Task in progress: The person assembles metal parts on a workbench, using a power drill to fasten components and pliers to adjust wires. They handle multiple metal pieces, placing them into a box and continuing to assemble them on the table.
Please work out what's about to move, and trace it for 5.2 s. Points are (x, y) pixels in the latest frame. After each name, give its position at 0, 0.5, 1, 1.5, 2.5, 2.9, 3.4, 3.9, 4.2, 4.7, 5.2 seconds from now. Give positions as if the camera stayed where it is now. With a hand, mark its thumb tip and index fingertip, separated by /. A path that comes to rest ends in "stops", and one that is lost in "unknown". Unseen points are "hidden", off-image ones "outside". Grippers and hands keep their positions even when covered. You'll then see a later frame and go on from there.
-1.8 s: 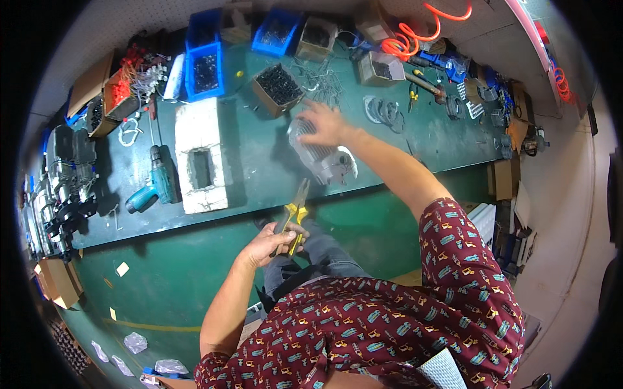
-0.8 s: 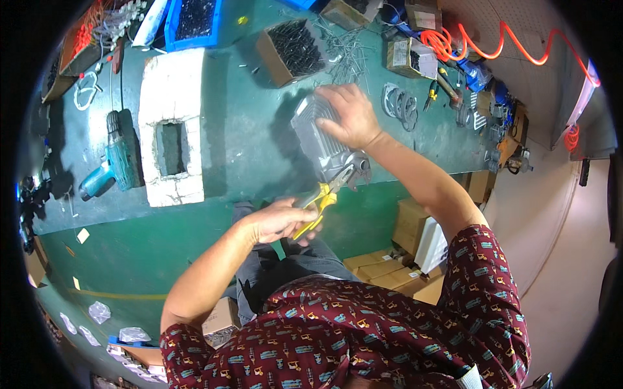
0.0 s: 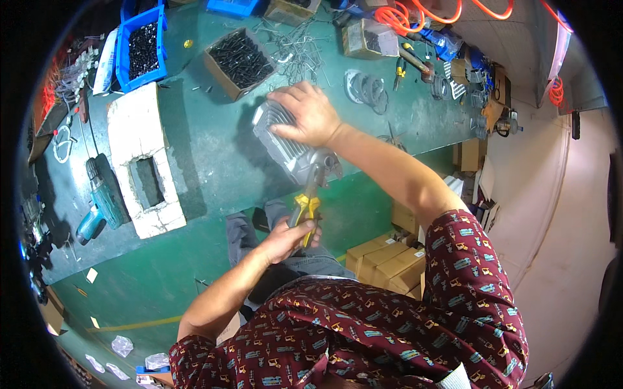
finned silver metal housing: (292, 146) (295, 142) (297, 146) (296, 141) (289, 151) (292, 141) (294, 143) (285, 141) (278, 137) (300, 139) (300, 143)
yellow-handled long-nose pliers: (308, 204) (286, 187) (306, 203) (288, 186) (264, 211) (215, 168) (220, 167) (223, 172) stops
left hand: (310, 223)/(317, 218) (268, 204)/(274, 214) (302, 222)/(311, 215) (262, 199)/(268, 212) (276, 219)/(263, 207) (240, 186)/(208, 172) (234, 189)/(222, 170) (207, 199)/(194, 187) (210, 185)/(200, 171) (181, 199)/(178, 189) (160, 213)/(158, 209)
right hand: (273, 131)/(272, 97) (268, 132)/(269, 97) (268, 131)/(270, 97) (269, 130)/(269, 97) (278, 125)/(277, 95) (273, 124)/(271, 93) (269, 120)/(270, 90) (257, 120)/(258, 92) (254, 119)/(256, 90) (292, 165)/(316, 137) (296, 218)/(303, 212)

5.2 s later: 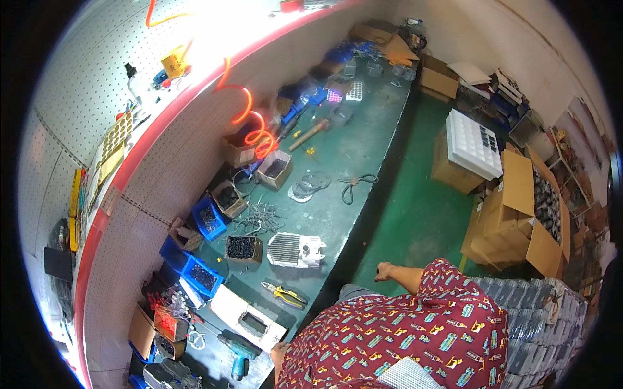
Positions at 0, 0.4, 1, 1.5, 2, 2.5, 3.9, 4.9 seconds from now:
left hand: (288, 344)/(286, 343) (294, 346)/(292, 346) (299, 349)/(300, 350) (318, 360)/(318, 362) (352, 383)/(355, 384) outside (165, 381)/(163, 376) (123, 387)/(117, 382)
right hand: (372, 281)/(376, 273) (348, 279)/(350, 272) (369, 266)/(369, 262) (312, 283)/(317, 279) (298, 315)/(297, 311) (290, 360)/(288, 354) outside outside

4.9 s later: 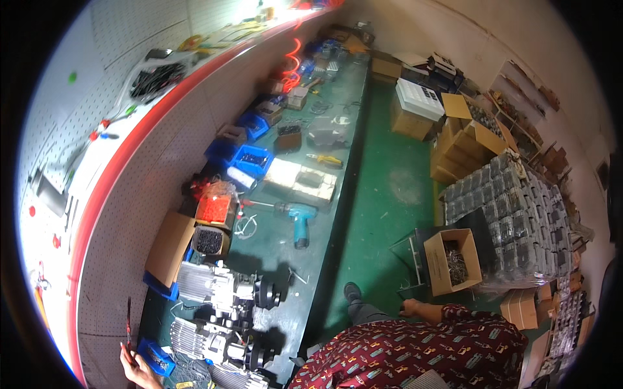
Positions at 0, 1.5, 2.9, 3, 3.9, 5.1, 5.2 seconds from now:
red T-handle socket wrench: (129, 333) (331, 106) (345, 110) (345, 110) (347, 112) (349, 127) (353, 132)
left hand: (131, 353)/(120, 346) (319, 111)/(318, 113) (346, 128)/(342, 122) (346, 128)/(342, 123) (345, 129)/(340, 126) (362, 154)/(352, 140) (367, 159)/(356, 145)
right hand: (398, 315)/(402, 310) (343, 140)/(341, 124) (338, 145)/(321, 129) (338, 144)/(321, 129) (336, 143)/(320, 127) (333, 133)/(324, 128) (336, 132)/(327, 127)

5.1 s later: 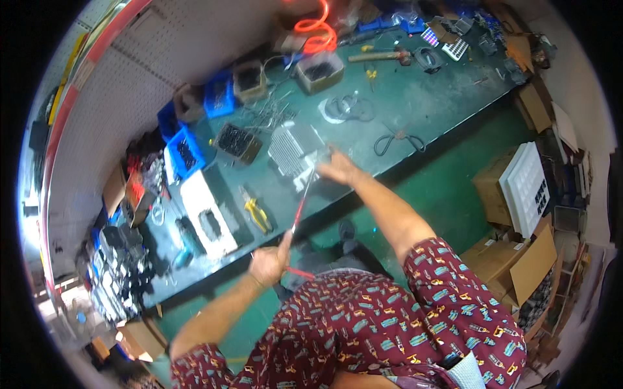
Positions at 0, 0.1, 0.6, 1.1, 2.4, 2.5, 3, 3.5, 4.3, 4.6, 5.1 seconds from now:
finned silver metal housing: (299, 154) (301, 152) (284, 163) (288, 162) stops
yellow-handled long-nose pliers: (254, 209) (254, 209) (254, 209) (250, 210) (276, 200) (275, 200) (303, 210) (273, 195) (282, 202) (272, 194) (293, 211)
red T-handle socket wrench: (298, 214) (293, 226) (198, 233) (201, 228) stops
left hand: (287, 257)/(288, 232) (285, 268)/(283, 244) (214, 244)/(202, 230) (268, 226)/(251, 218) (270, 210)/(283, 214) (270, 209)/(277, 217) (313, 227)/(318, 224) (263, 202)/(260, 211) (273, 217)/(280, 225) (263, 201)/(259, 208) (292, 229)/(300, 236)
right hand: (315, 173)/(326, 144) (317, 176)/(330, 148) (301, 186)/(304, 147) (302, 187)/(308, 143) (321, 159)/(320, 162) stops

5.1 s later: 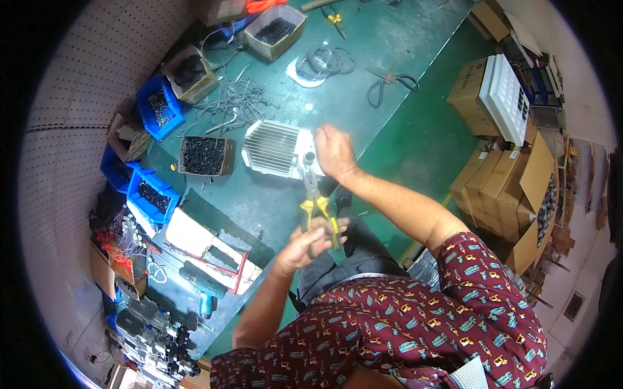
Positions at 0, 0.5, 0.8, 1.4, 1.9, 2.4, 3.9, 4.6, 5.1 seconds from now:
yellow-handled long-nose pliers: (316, 206) (281, 196) (327, 198) (287, 199) (297, 215) (254, 218) (254, 218) (254, 218) (252, 213)
left hand: (321, 226)/(332, 230) (271, 209)/(279, 212) (339, 213)/(348, 213) (276, 211)/(277, 223) (312, 226)/(315, 228) (298, 177)/(287, 168) (299, 170)/(294, 171) (286, 189)/(270, 185) (264, 220)/(255, 222)
right hand: (319, 130)/(320, 136) (317, 132)/(318, 138) (320, 130)/(321, 137) (317, 132)/(319, 137) (321, 128)/(322, 133) (311, 137)/(308, 135) (318, 178)/(309, 139) (318, 180)/(309, 138) (255, 144)/(255, 115)

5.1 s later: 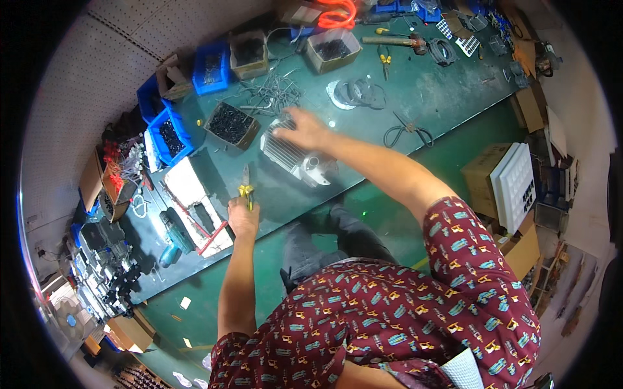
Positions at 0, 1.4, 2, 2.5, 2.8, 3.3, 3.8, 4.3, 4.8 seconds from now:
yellow-handled long-nose pliers: (246, 192) (317, 205) (286, 188) (319, 202) (290, 193) (321, 201) (285, 189) (311, 202) (311, 204)
left hand: (254, 203)/(245, 202) (322, 219)/(332, 214) (277, 197)/(291, 202) (328, 221)/(338, 220) (284, 207)/(297, 211) (330, 218)/(338, 221) (279, 200)/(290, 206) (314, 223)/(331, 219) (315, 220)/(323, 216)
right hand: (276, 134)/(286, 112) (276, 140)/(289, 124) stops

